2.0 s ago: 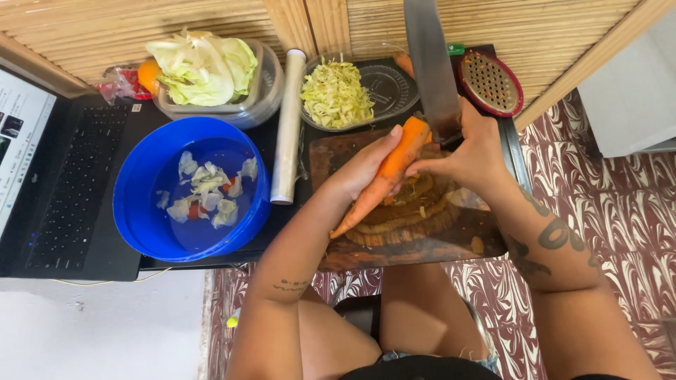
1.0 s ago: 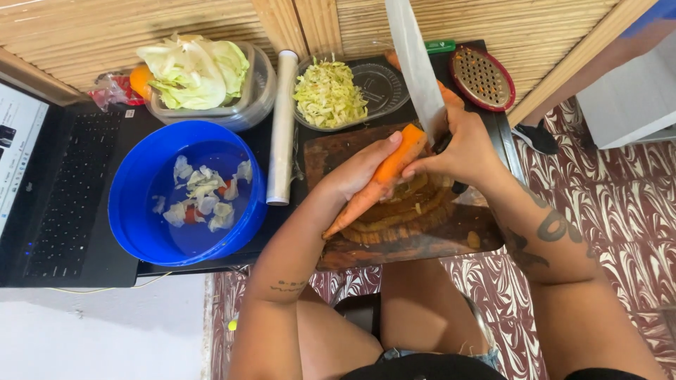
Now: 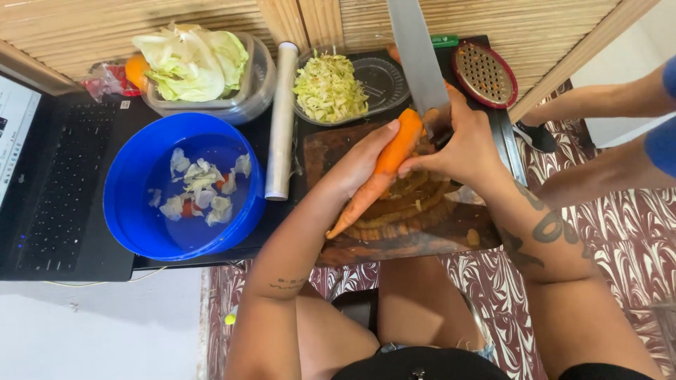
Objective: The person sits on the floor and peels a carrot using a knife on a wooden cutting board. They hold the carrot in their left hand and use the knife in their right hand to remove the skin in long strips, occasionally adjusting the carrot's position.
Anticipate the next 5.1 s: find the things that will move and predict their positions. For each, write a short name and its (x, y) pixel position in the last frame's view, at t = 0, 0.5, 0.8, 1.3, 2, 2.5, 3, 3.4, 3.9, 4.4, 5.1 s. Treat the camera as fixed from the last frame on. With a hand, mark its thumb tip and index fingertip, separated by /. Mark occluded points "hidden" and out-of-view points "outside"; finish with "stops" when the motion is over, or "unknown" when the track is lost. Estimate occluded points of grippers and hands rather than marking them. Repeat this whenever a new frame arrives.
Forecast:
large orange carrot: (383, 170) (382, 170) (380, 170) (379, 171) (372, 160) (370, 154) (380, 169) (380, 174) (375, 174) (380, 172) (375, 170)
large steel kitchen knife: (420, 65) (411, 71) (388, 76) (371, 90) (361, 124) (422, 61) (415, 70) (411, 75) (374, 93) (400, 72) (356, 99)
left hand: (398, 121)/(414, 149) (395, 117)/(413, 145) (393, 114)/(399, 148) (398, 108)/(415, 119) (371, 94)/(391, 115) (366, 97)/(397, 121) (397, 117)/(413, 151) (398, 123)/(409, 158) (391, 117)/(401, 143) (393, 111)/(407, 138) (383, 104)/(395, 125)
right hand: (391, 170)/(437, 96) (391, 164)/(426, 127) (390, 163)/(417, 137) (390, 167)/(415, 129) (397, 144)/(423, 165) (408, 140)/(429, 77) (396, 164)/(427, 96) (398, 170)/(436, 134) (393, 155)/(415, 133) (387, 170)/(427, 128) (383, 166)/(413, 148)

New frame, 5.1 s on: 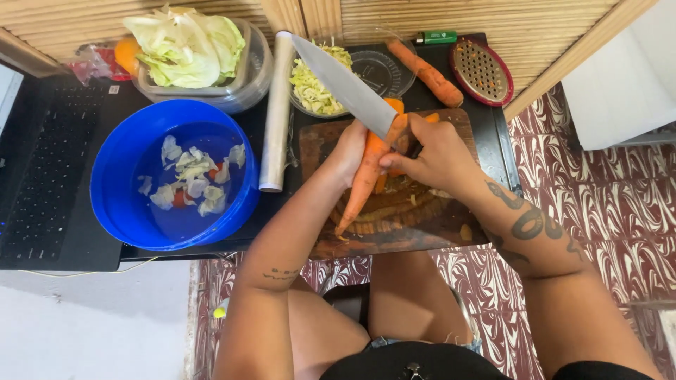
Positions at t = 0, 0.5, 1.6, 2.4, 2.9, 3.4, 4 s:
large orange carrot: (370, 166) (365, 163) (362, 131) (371, 148) (378, 160) (378, 151) (372, 129)
large steel kitchen knife: (353, 93) (330, 140) (384, 95) (395, 74) (388, 77) (362, 97) (339, 133)
left hand: (380, 98)/(391, 120) (365, 95)/(383, 108) (365, 89)/(379, 103) (380, 97)/(395, 115) (391, 107)/(400, 129) (382, 94)/(397, 117) (365, 90)/(393, 99)
right hand: (378, 161)/(408, 144) (372, 174)/(390, 150) (416, 128)/(437, 153) (388, 158)/(417, 126) (380, 172)/(420, 134) (381, 166)/(409, 149) (370, 184)/(395, 146)

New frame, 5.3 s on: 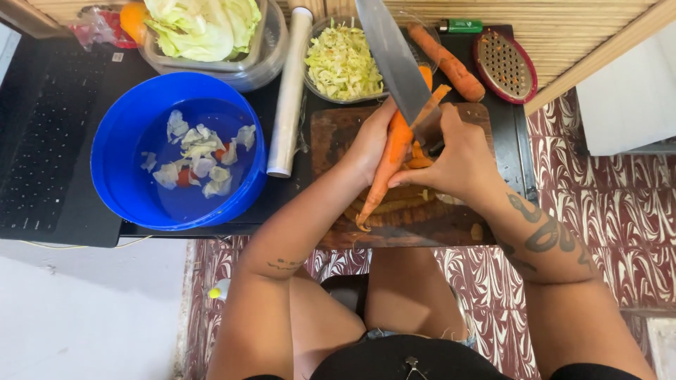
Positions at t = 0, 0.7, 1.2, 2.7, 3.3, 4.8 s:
large orange carrot: (396, 146) (395, 147) (392, 140) (390, 125) (392, 136) (396, 138)
large steel kitchen knife: (399, 73) (354, 109) (343, 123) (439, 72) (420, 62) (379, 80)
left hand: (394, 85)/(413, 111) (390, 79)/(429, 102) (389, 80)/(429, 104) (398, 83)/(411, 91) (406, 78)/(418, 97) (405, 96)/(416, 97)
right hand: (388, 180)/(429, 118) (387, 177)/(415, 153) (377, 196)/(405, 141) (429, 150)/(433, 145) (402, 146)/(436, 119) (398, 153)/(419, 149)

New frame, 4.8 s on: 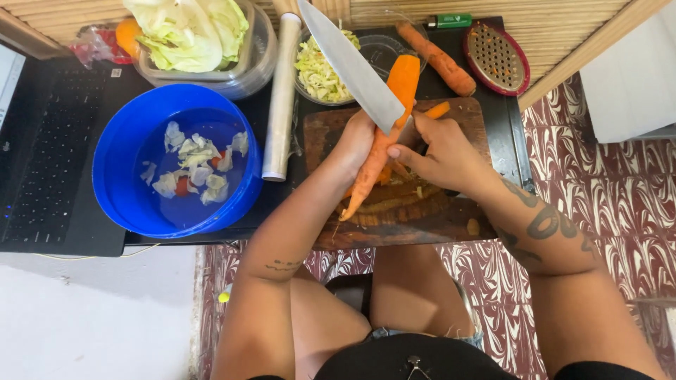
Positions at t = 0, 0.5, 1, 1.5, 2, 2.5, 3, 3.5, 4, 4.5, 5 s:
large orange carrot: (386, 137) (386, 122) (375, 123) (368, 121) (360, 117) (344, 107) (365, 113) (388, 128) stops
large steel kitchen knife: (363, 81) (340, 113) (329, 131) (320, 148) (324, 149) (333, 170) (408, 72) (397, 74) (398, 70) (374, 81) (367, 89)
left hand: (391, 95)/(404, 95) (367, 102)/(396, 87) (352, 83)/(390, 86) (337, 79)/(381, 80) (323, 80)/(367, 74) (307, 70)/(348, 68) (357, 75)/(376, 85) (395, 83)/(408, 92) (391, 92)/(412, 101) (385, 90)/(405, 108) (377, 85)/(404, 94)
right hand: (386, 153)/(408, 147) (377, 169)/(402, 160) (374, 214)/(394, 168) (373, 206)/(399, 178) (371, 216)/(404, 179) (384, 212)/(412, 184) (406, 136)/(419, 138) (382, 160)/(419, 126) (380, 169)/(421, 126) (381, 167)/(413, 146) (377, 187)/(411, 154)

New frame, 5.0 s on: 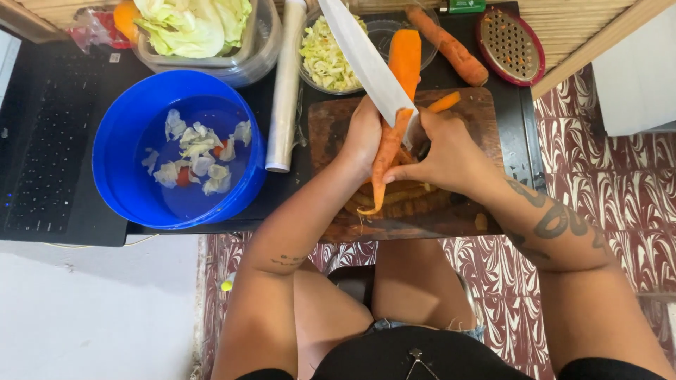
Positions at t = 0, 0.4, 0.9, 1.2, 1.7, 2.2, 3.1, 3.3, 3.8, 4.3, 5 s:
large orange carrot: (396, 122) (391, 112) (375, 105) (388, 110) (408, 108) (413, 116) (414, 116) (405, 110) (399, 111) (409, 124) (403, 124)
large steel kitchen knife: (376, 77) (342, 112) (390, 76) (422, 54) (485, 36) (502, 32) (461, 40) (475, 39) (488, 42) (487, 41) (409, 44)
left hand: (387, 73)/(415, 82) (375, 72)/(412, 71) (359, 63)/(388, 80) (392, 72)/(407, 91) (410, 83)/(429, 83) (416, 95)/(441, 108) (416, 91)/(433, 112) (408, 81)/(430, 94) (399, 76)/(424, 87) (416, 90)/(428, 116) (404, 83)/(419, 106)
right hand: (384, 180)/(420, 146) (384, 174)/(399, 155) (404, 152)/(409, 131) (415, 120)/(429, 105) (441, 85)/(461, 65) (427, 110)/(490, 76) (433, 101)/(456, 87) (435, 109)/(453, 80) (428, 118)/(465, 83) (418, 116)/(472, 85) (410, 115)/(425, 106)

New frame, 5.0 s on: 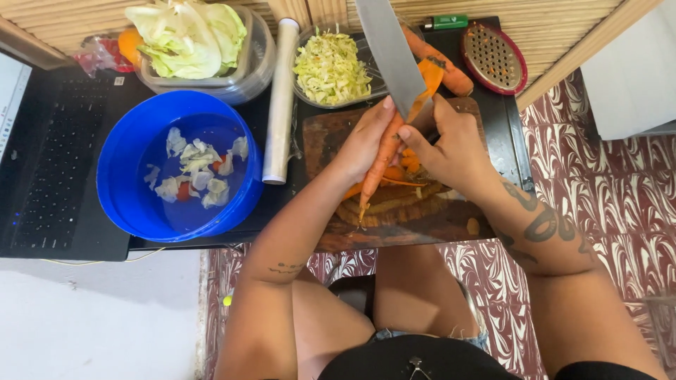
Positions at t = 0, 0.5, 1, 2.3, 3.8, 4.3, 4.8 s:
large orange carrot: (393, 135) (399, 129) (403, 130) (401, 128) (394, 134) (385, 123) (385, 120)
large steel kitchen knife: (395, 61) (465, 54) (468, 55) (463, 53) (414, 61) (388, 67) (453, 57)
left hand: (392, 98)/(408, 118) (401, 102)/(422, 104) (405, 109)/(430, 115) (404, 107)/(426, 98) (389, 95)/(415, 104) (375, 90)/(401, 105) (378, 87)/(406, 109)
right hand: (399, 127)/(414, 118) (415, 119)/(449, 83) (413, 126)/(465, 104) (407, 127)/(457, 92) (390, 147)/(428, 112) (413, 119)/(432, 147) (414, 121)/(433, 77)

